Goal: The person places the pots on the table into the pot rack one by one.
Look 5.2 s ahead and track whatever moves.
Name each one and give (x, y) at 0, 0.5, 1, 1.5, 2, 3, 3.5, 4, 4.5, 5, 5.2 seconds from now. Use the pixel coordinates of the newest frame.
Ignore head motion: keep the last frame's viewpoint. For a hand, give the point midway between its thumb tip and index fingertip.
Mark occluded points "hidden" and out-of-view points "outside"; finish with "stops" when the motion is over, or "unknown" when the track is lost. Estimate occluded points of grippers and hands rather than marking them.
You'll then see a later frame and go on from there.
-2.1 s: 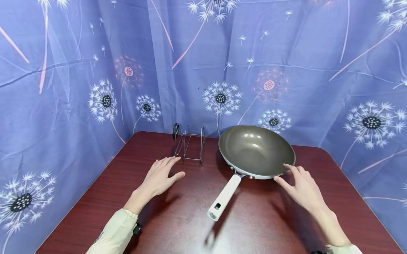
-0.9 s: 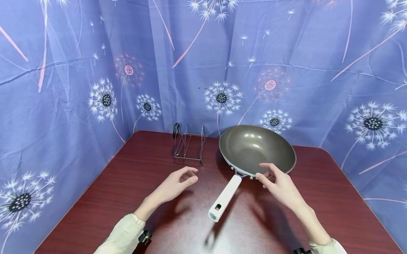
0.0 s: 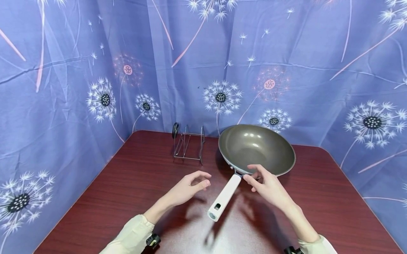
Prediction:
left hand: (213, 181) (220, 185) (225, 187) (231, 191) (231, 197) (231, 200) stops
right hand: (247, 173) (241, 171) (237, 171) (233, 178) (232, 181) (231, 184) stops

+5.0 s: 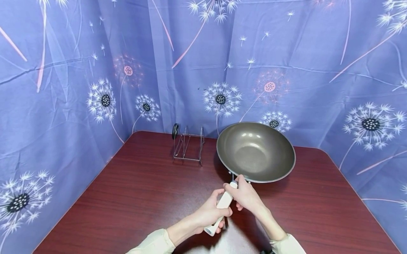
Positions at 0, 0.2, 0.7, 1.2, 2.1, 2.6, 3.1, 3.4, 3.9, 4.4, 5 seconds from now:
wok with white handle: (255, 153) (255, 154) (255, 154) (255, 148) (253, 138) (253, 133) (254, 128) (253, 125) (253, 120) (252, 116) (251, 114)
left hand: (232, 201) (231, 202) (232, 202) (232, 200) (231, 197) (230, 196) (230, 195) (229, 194) (227, 192) (224, 190) (228, 189)
right hand: (231, 186) (232, 186) (232, 186) (232, 182) (231, 177) (230, 174) (230, 173) (229, 171) (229, 169) (228, 167) (226, 165)

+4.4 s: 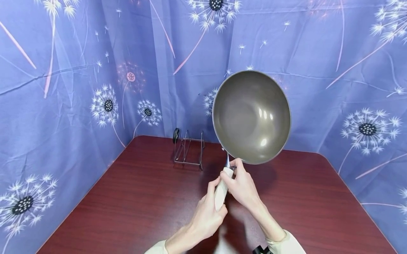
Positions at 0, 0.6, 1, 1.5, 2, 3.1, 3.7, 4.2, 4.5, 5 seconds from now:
wok with white handle: (251, 120) (250, 118) (249, 114) (244, 115) (238, 114) (221, 103) (213, 102) (208, 101) (204, 100) (197, 99)
left hand: (224, 192) (228, 192) (226, 191) (223, 193) (217, 191) (206, 185) (204, 184) (201, 185) (199, 186) (194, 186)
right hand: (228, 170) (226, 169) (224, 169) (222, 170) (217, 169) (206, 164) (202, 165) (199, 166) (197, 166) (191, 165)

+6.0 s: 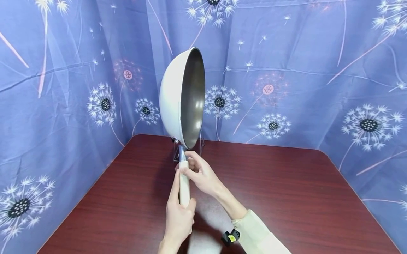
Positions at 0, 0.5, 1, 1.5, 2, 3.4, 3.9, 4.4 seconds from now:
wok with white handle: (182, 99) (183, 104) (184, 107) (187, 111) (191, 115) (199, 125) (201, 127) (202, 129)
left hand: (188, 186) (189, 183) (189, 185) (190, 187) (193, 188) (203, 188) stops
right hand: (181, 164) (183, 163) (183, 165) (185, 166) (188, 167) (194, 171) (196, 171) (198, 172)

